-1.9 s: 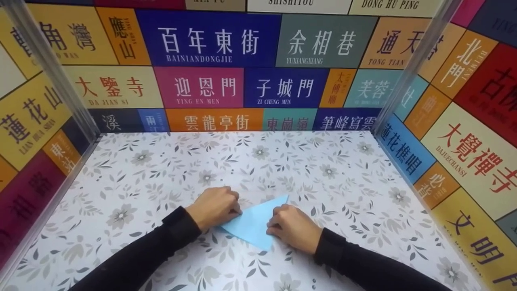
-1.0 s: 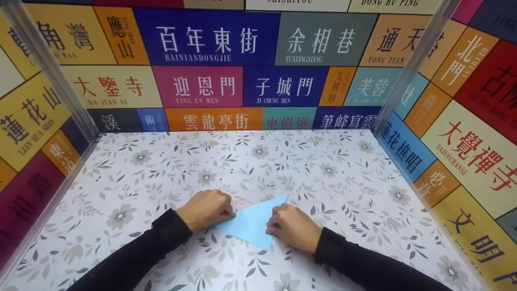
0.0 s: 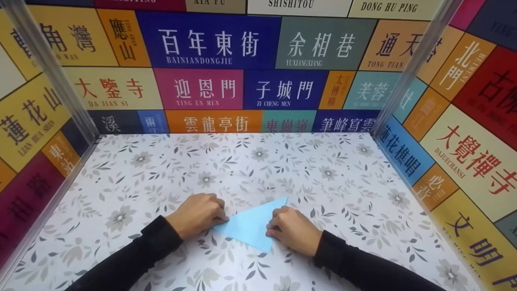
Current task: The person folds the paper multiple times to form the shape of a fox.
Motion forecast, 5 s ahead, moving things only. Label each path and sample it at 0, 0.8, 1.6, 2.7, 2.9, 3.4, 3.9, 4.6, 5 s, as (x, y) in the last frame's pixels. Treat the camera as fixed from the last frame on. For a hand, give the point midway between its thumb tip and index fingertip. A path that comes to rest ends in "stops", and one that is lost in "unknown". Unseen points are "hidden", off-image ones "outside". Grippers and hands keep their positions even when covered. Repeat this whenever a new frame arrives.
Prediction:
left hand: (233, 218) (227, 218) (223, 219) (211, 226) (210, 226) (212, 223) (233, 212) (244, 212) (246, 212)

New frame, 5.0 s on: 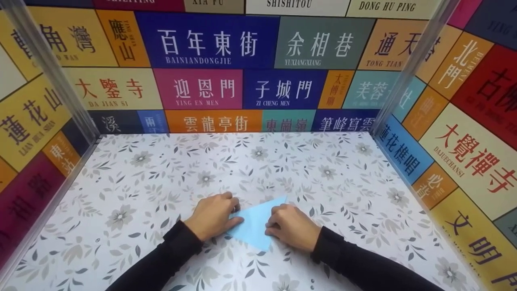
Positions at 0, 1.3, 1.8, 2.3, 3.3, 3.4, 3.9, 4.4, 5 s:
light blue origami paper: (254, 224) (257, 217) (255, 200) (255, 191) (253, 193) (253, 193) (254, 195) (253, 193) (249, 184)
left hand: (245, 210) (253, 199) (250, 185) (252, 179) (254, 182) (254, 181) (257, 181) (257, 179) (245, 173)
right hand: (271, 227) (271, 212) (272, 184) (269, 175) (264, 181) (264, 181) (262, 182) (262, 181) (273, 175)

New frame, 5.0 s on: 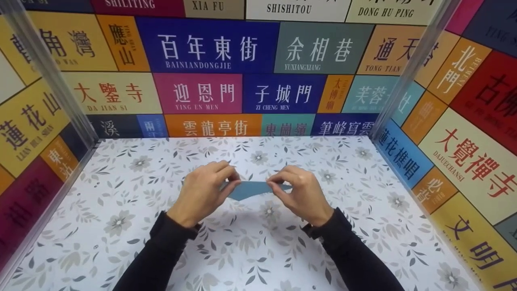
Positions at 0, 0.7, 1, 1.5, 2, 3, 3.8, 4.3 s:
light blue origami paper: (250, 189) (250, 189) (250, 189) (244, 186) (242, 183) (251, 191) (259, 199) (259, 200)
left hand: (245, 178) (247, 179) (247, 179) (242, 176) (237, 174) (248, 182) (259, 188) (261, 188)
right hand: (274, 179) (276, 178) (276, 179) (284, 175) (293, 167) (279, 173) (270, 184) (268, 189)

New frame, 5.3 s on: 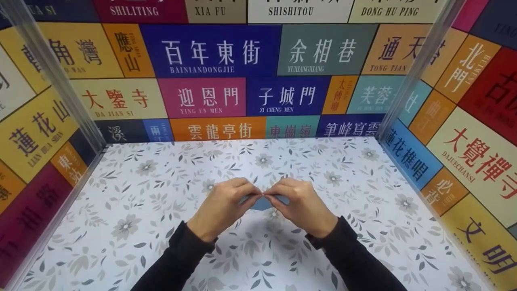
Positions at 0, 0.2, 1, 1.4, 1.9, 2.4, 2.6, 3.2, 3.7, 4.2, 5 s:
light blue origami paper: (263, 203) (263, 203) (267, 199) (266, 197) (272, 189) (276, 186) (276, 186) (271, 194) (265, 203) (263, 202) (260, 213)
left hand: (266, 194) (266, 194) (258, 190) (254, 188) (242, 180) (232, 175) (233, 174) (245, 178) (254, 191) (250, 188) (246, 195)
right hand: (271, 193) (272, 193) (278, 188) (280, 186) (290, 179) (295, 175) (294, 176) (286, 183) (278, 190) (281, 187) (279, 192)

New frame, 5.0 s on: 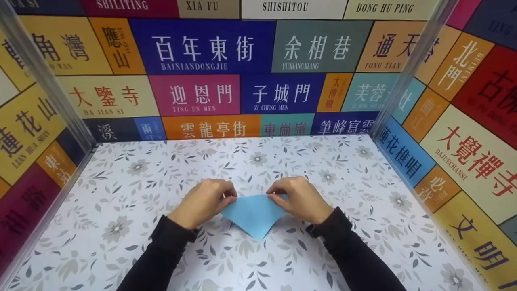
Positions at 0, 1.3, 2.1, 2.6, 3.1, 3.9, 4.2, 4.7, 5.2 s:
light blue origami paper: (254, 213) (258, 227) (251, 212) (251, 209) stops
left hand: (241, 195) (253, 222) (248, 216) (249, 215) (249, 214) (248, 213) (249, 213) (248, 217) (249, 217)
right hand: (273, 192) (271, 198) (259, 217) (258, 225) (258, 224) (257, 225) (257, 223) stops

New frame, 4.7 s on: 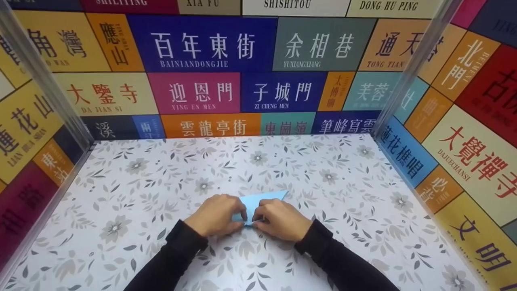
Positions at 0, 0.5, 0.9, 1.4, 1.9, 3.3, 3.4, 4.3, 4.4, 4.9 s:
left hand: (248, 217) (249, 218) (247, 216) (240, 209) (239, 209) (238, 201) (239, 199) (244, 203) stops
right hand: (259, 220) (259, 221) (259, 220) (258, 217) (258, 210) (254, 195) stops

